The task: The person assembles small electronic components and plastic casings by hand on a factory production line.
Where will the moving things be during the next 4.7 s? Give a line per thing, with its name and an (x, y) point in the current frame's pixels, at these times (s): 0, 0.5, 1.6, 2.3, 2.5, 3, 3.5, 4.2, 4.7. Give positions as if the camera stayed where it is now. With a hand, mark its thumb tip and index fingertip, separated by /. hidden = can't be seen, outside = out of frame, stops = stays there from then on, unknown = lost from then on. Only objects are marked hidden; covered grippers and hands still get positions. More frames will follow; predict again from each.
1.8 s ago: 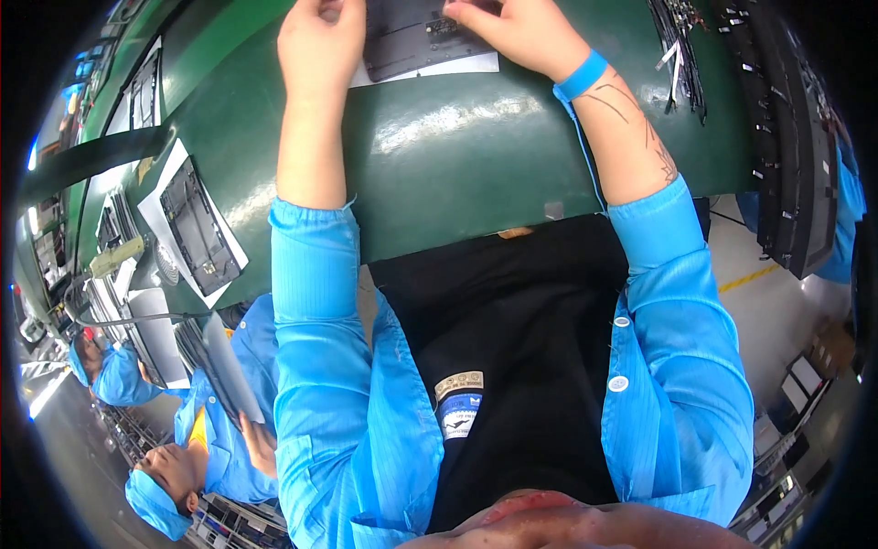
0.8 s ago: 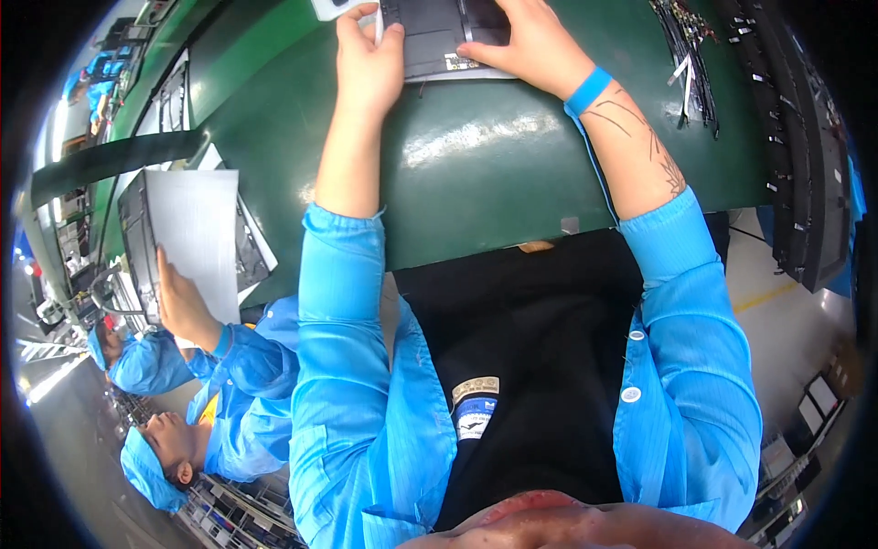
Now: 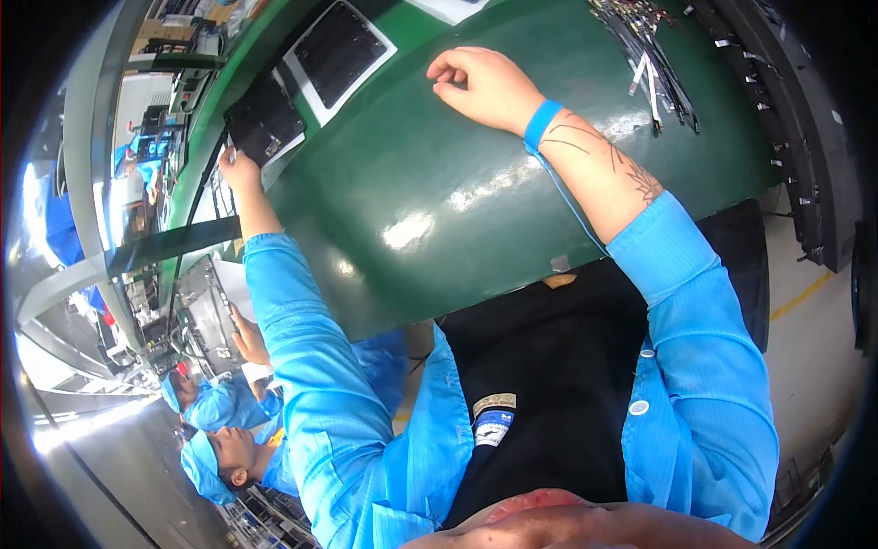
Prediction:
black plastic laptop casing: (265, 121) (243, 214) stops
white foam sheet: (281, 159) (252, 230) stops
black plastic laptop casing: (336, 52) (344, 50) (406, 105) stops
white foam sheet: (350, 91) (360, 86) (431, 166) (444, 158) (446, 156) (453, 152) stops
thin black cable with small circuit board: hidden hidden hidden hidden hidden (430, 99) (428, 99) (414, 108) (421, 104)
left hand: (238, 149)/(226, 146) (328, 90)/(315, 109) (371, 127)/(369, 125) (412, 120)/(412, 113) (411, 118)/(412, 111) (428, 108)/(421, 100) (421, 108)/(419, 108) (401, 100)/(400, 99) (405, 105)/(404, 104)
right hand: (444, 85)/(440, 73) (449, 80)/(446, 73) (611, 7)/outside outside (484, 32)/(479, 19) (435, 94)/(442, 91) (436, 89)/(436, 85) (442, 110)/(440, 99) (441, 95)/(446, 92)

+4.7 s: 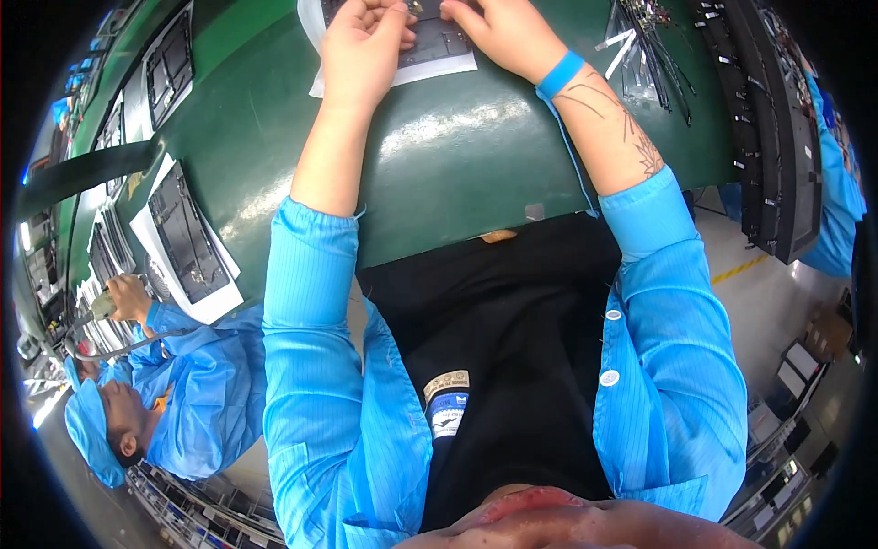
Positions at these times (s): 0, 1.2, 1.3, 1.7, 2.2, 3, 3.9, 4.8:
thin black cable with small circuit board: (414, 10) (441, 16) stops
left hand: (387, 11)/(386, 9) (433, 17)/(430, 9) stops
right hand: (452, 3)/(460, 2) (455, 20)/(454, 21) (454, 22)/(454, 23) (456, 17)/(454, 21) (458, 21)/(458, 24) (455, 22)/(459, 21) stops

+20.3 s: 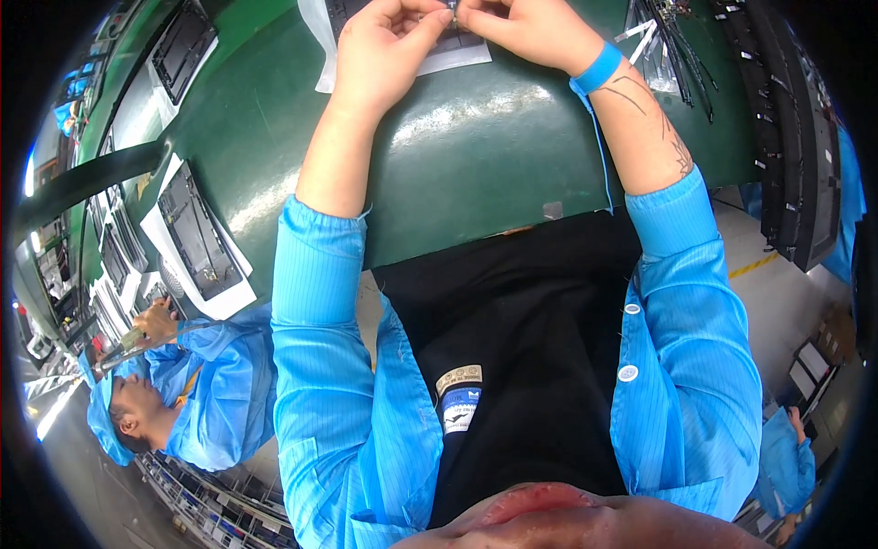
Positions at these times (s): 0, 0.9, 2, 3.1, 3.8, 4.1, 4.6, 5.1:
thin black cable with small circuit board: (453, 12) (449, 13) (455, 12) (458, 12) (461, 15) (458, 20) (462, 18) (479, 2)
left hand: (444, 15)/(441, 11) (440, 11)/(437, 10) (447, 11)/(444, 10) (452, 14)/(448, 13) (453, 17)/(451, 13) (444, 16)/(442, 14) (444, 27)/(441, 20) (220, 39)/(213, 42)
right hand: (462, 18)/(464, 22) (457, 18)/(457, 21) (461, 16)/(465, 19) (465, 17)/(467, 15) (470, 10)/(471, 16) (465, 10)/(464, 13) (469, 17)/(474, 15) outside

